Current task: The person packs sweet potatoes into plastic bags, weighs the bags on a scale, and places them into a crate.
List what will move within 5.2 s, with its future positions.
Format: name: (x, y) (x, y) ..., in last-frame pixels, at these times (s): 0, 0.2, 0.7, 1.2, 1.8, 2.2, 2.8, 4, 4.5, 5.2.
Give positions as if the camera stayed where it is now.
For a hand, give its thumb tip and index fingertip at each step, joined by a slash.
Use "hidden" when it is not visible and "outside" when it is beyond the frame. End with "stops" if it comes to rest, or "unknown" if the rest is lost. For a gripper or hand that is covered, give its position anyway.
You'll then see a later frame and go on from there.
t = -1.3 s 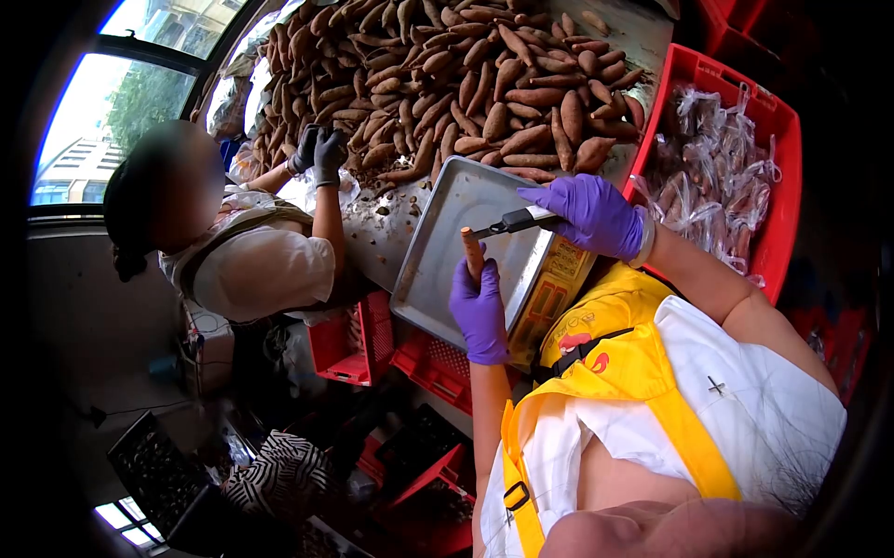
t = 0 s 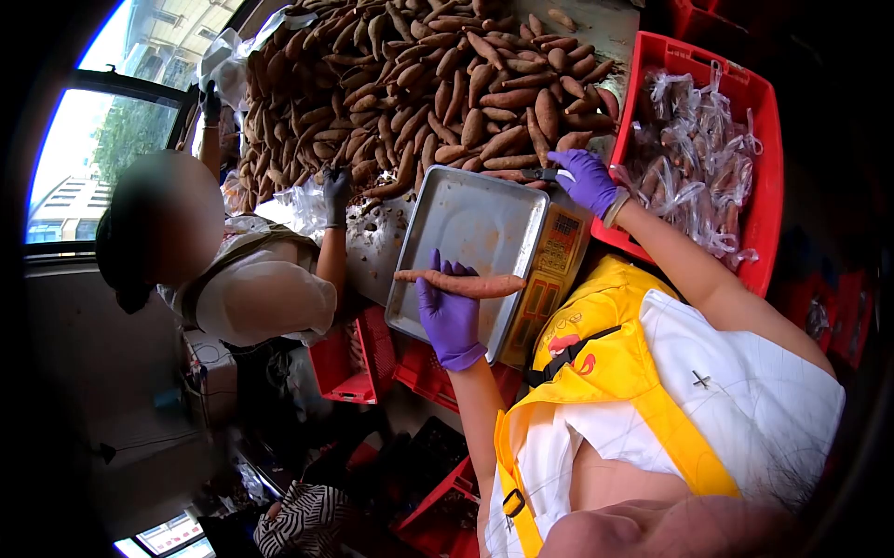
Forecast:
knife with black and white handle: (545, 174) (568, 177) stops
long slender sweet potato: (465, 285) (476, 268) (480, 134) (495, 111) (510, 88) stops
clear plastic bag of sweet potatoes: hidden hidden outside outside (559, 39) outside (413, 221) (464, 277) (463, 278) (462, 261)
left hand: (418, 279)/(436, 253) (437, 267)/(452, 241) (472, 286)/(473, 266) (467, 278)/(471, 261) (457, 295)/(461, 285) (459, 301)/(464, 288) (437, 333)/(427, 316) (438, 293)/(375, 291) (447, 282)/(379, 284) (439, 315)/(401, 304)
right hand: (556, 178)/(549, 161) (499, 246)/(481, 237) (494, 151)/(496, 158) (464, 68)/(464, 30) (567, 34)/(586, 26) outside (358, 118)/(340, 128) (486, 215)/(482, 184) (494, 247)/(483, 238) (479, 320)/(456, 313)

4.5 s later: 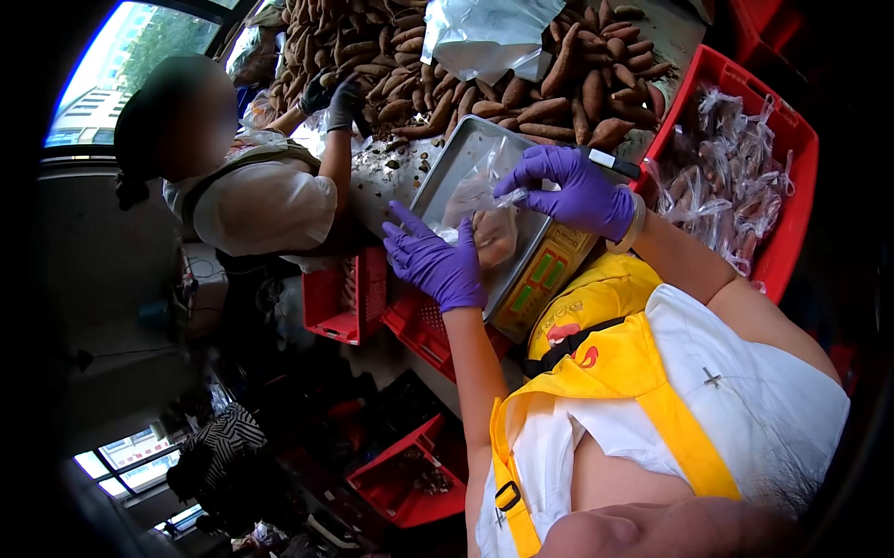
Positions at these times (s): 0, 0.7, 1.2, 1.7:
clear plastic bag of sweet potatoes: (483, 213) (483, 204) (462, 228) (470, 231)
left hand: (460, 227)/(391, 213) (443, 261)/(407, 241) (399, 295)/(410, 268) (393, 285)/(409, 249)
right hand: (519, 195)/(509, 184) (484, 269)/(462, 258) (513, 226)/(498, 214) (514, 215)/(502, 214)

